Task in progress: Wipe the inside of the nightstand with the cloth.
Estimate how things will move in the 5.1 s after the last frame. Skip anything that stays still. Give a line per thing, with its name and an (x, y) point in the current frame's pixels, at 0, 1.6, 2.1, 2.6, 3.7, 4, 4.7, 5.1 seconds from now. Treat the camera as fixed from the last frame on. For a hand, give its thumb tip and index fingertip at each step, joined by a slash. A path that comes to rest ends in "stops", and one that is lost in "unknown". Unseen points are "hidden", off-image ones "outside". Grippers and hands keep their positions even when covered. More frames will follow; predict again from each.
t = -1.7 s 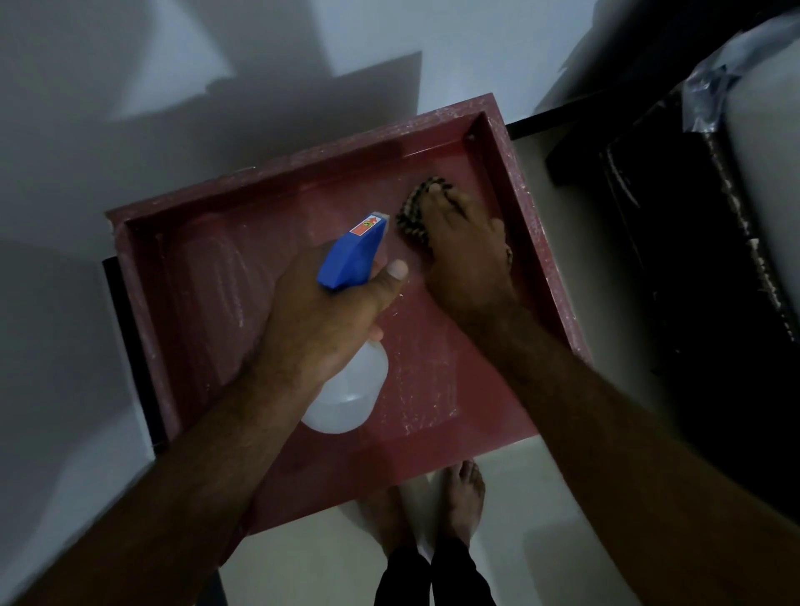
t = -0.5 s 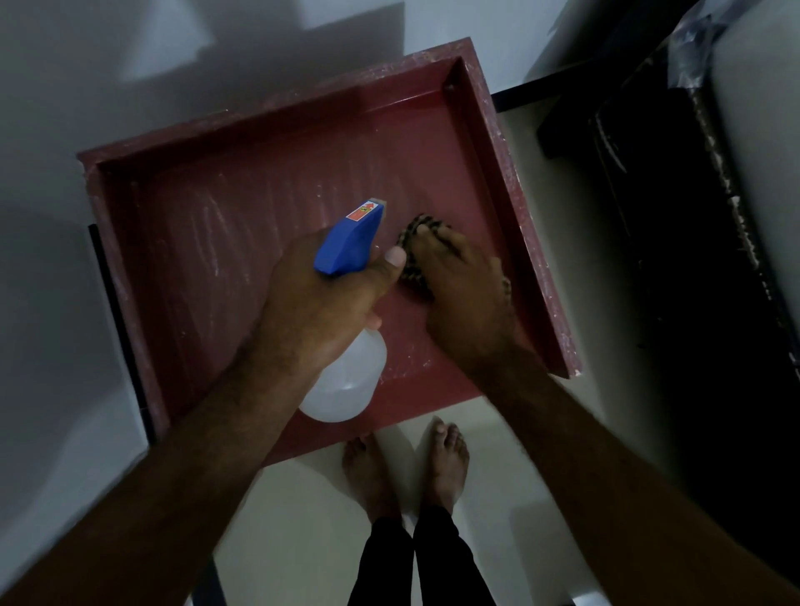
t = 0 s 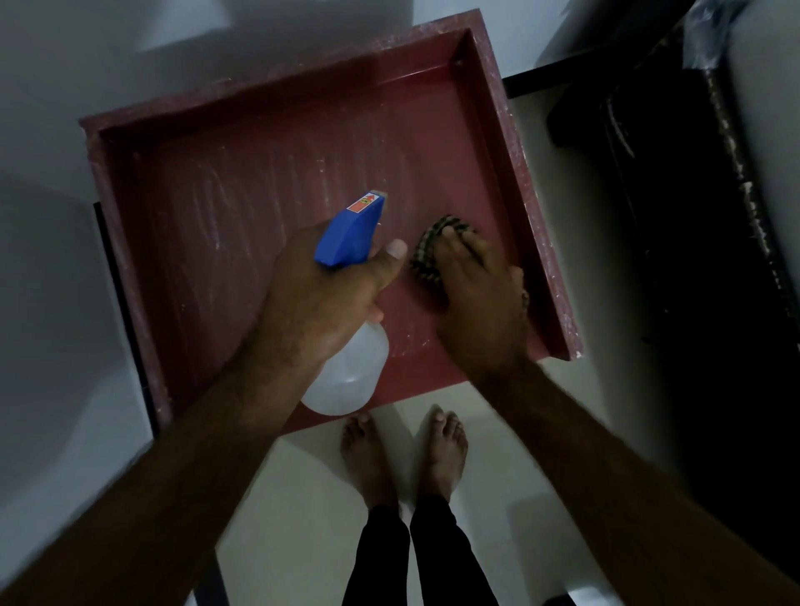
clear spray bottle with blue nozzle: (348, 304) hidden (325, 435) (335, 458) (310, 464) (304, 467) (290, 457) (291, 446)
black and beige checkered cloth: (442, 252) hidden (467, 333) (494, 333) (465, 342) (383, 373) (422, 328) (388, 347)

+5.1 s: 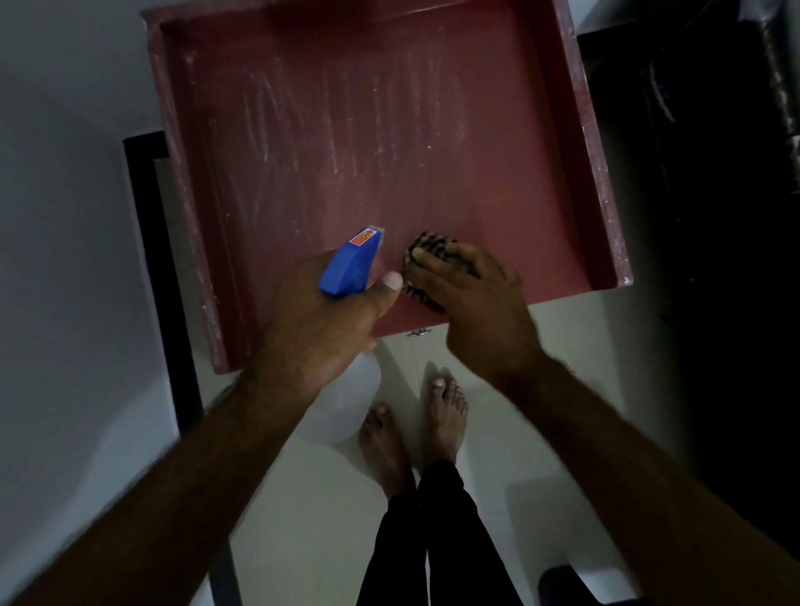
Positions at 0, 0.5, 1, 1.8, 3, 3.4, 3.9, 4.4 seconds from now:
clear spray bottle with blue nozzle: (344, 335) (342, 320) (345, 309) (326, 285) (332, 254) (333, 243) (326, 227) (327, 204)
black and beige checkered cloth: (432, 266) (433, 249) (423, 236) (462, 196) (424, 188) (442, 163) (444, 153) (437, 140)
left hand: (393, 272)/(359, 291) (388, 255)/(356, 275) (391, 246)/(360, 267) (372, 217)/(340, 242) (378, 190)/(349, 212) (381, 175)/(348, 202) (374, 159)/(341, 189) (373, 136)/(342, 164)
right hand: (461, 308)/(417, 264) (454, 287)/(424, 239) (435, 277)/(411, 227) (475, 233)/(467, 176) (446, 228)/(426, 172) (456, 203)/(446, 146) (459, 200)/(443, 140) (456, 185)/(440, 125)

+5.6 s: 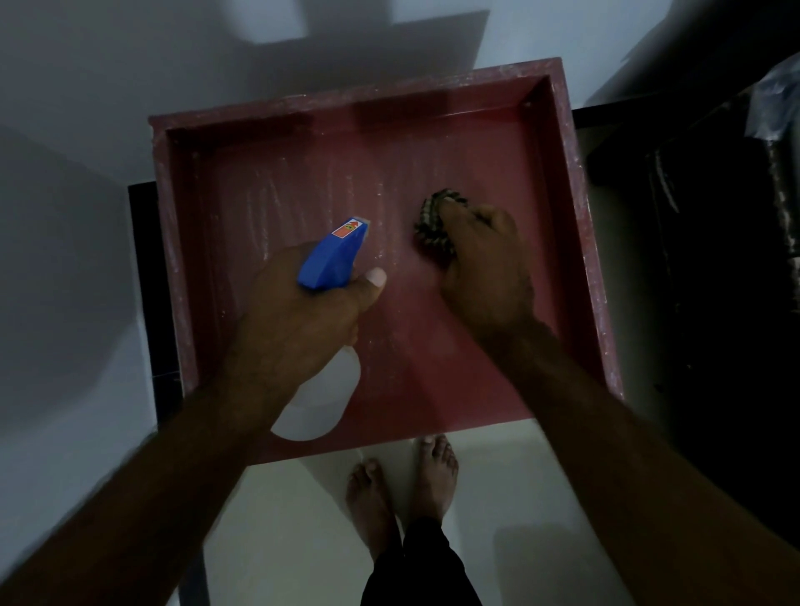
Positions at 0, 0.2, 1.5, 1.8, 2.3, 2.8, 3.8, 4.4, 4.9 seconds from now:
clear spray bottle with blue nozzle: (325, 330) (321, 325) (310, 295) (312, 295) (300, 293) (290, 297) (280, 339) (285, 391) (281, 419)
black and beige checkered cloth: (442, 224) (464, 211) (413, 189) (422, 172) (456, 150) (368, 156) (373, 221) (459, 209) (383, 256)
left hand: (374, 266)/(345, 290) (371, 262)/(343, 290) (361, 234)/(333, 258) (363, 233)/(333, 258) (348, 230)/(322, 256) (337, 234)/(314, 260) (326, 274)/(304, 301) (337, 332)/(303, 351) (331, 359)/(299, 372)
right hand: (463, 261)/(447, 206) (470, 246)/(466, 192) (438, 224)/(424, 166) (433, 213)/(422, 158) (448, 197)/(454, 130) (396, 204)/(372, 136) (398, 264)/(371, 205) (472, 239)/(466, 181) (414, 293)/(388, 236)

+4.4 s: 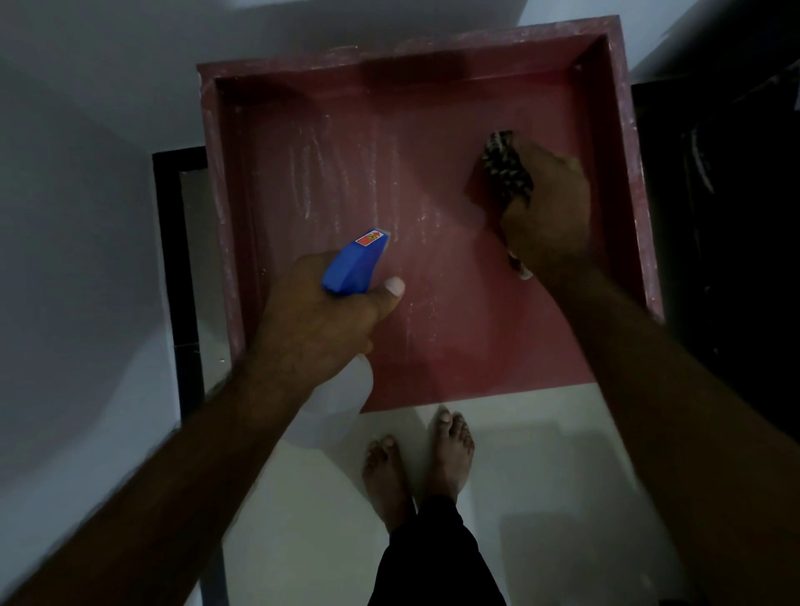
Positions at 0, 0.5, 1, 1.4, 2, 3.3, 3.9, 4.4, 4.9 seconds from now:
clear spray bottle with blue nozzle: (341, 339) (337, 366) (320, 373) (321, 387) (323, 406) (328, 437) (320, 470) (308, 515) (300, 511)
black and beige checkered cloth: (508, 171) (429, 217) (433, 219) (418, 245) (452, 262) (424, 329) (432, 350) (387, 375) (468, 327)
left hand: (396, 280)/(356, 301) (391, 306)/(353, 321) (369, 311)/(333, 326) (369, 324)/(334, 340) (371, 341)/(336, 351) (376, 379)/(344, 377) (359, 408)/(331, 411) (346, 446)/(324, 459) (332, 441)/(310, 446)
right hand: (520, 201)/(516, 142) (458, 255)/(434, 196) (458, 253)/(435, 200) (448, 283)/(418, 229) (475, 296)/(453, 242) (458, 360)/(433, 310) (467, 389)/(437, 336) (424, 404)/(384, 359) (488, 374)/(474, 303)

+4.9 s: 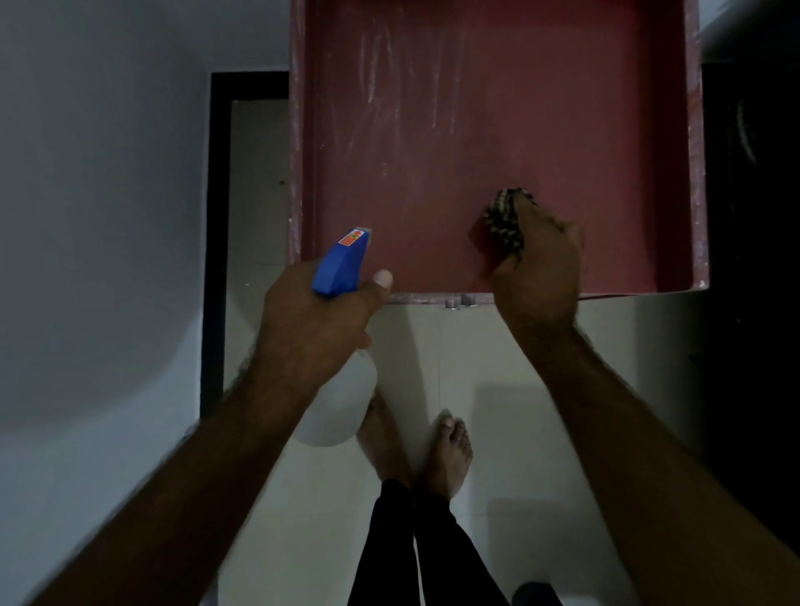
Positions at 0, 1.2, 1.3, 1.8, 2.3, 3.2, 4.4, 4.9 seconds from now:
clear spray bottle with blue nozzle: (339, 337) (330, 290) (331, 283) (329, 271) (340, 240) (353, 198) (351, 181) (346, 164)
black and beige checkered cloth: (510, 220) (456, 197) (423, 210) (422, 199) (431, 187) (472, 139) (516, 113) (415, 134)
left hand: (380, 269)/(353, 286) (377, 224)/(348, 251) (377, 220)/(352, 245) (379, 202)/(354, 230) (393, 172)/(364, 200) (400, 125)/(369, 159) (397, 109)/(365, 142) (389, 96)/(368, 119)
right hand: (524, 267)/(519, 198) (467, 240)/(455, 181) (430, 250)/(419, 196) (423, 241)/(418, 187) (429, 223)/(427, 174) (471, 173)/(472, 123) (526, 148)/(528, 82) (419, 176)/(409, 125)

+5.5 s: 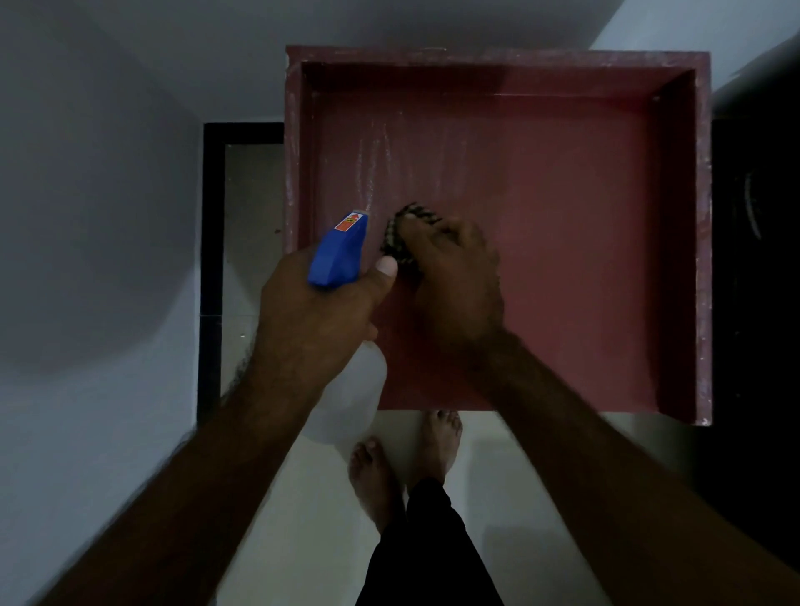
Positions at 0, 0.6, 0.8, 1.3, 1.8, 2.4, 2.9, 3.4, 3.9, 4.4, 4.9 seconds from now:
clear spray bottle with blue nozzle: (342, 327) (348, 306) (346, 299) (346, 282) (349, 268) (354, 257) (350, 251) (352, 248) (341, 250) (338, 249) (328, 268)
black and beige checkered cloth: (411, 237) (439, 216) (447, 205) (455, 189) (449, 179) (433, 175) (434, 157) (443, 143) (455, 117) (388, 122) (395, 136)
left hand: (385, 258)/(362, 281) (390, 237)/(361, 263) (390, 231)/(363, 257) (391, 210)/(371, 237) (392, 193)/(371, 228) (398, 181)/(379, 222) (394, 173)/(372, 209) (398, 174)/(378, 214) (382, 173)/(366, 210) (378, 170)/(364, 215) (369, 191)/(356, 233)
right hand: (416, 282)/(405, 227) (458, 246)/(442, 197) (464, 236)/(451, 183) (464, 224)/(451, 173) (459, 216)/(447, 161) (441, 211)/(431, 156) (462, 195)/(445, 132) (463, 182)/(448, 118) (459, 151)/(461, 88) (411, 164)/(391, 98) (414, 183)/(398, 116)

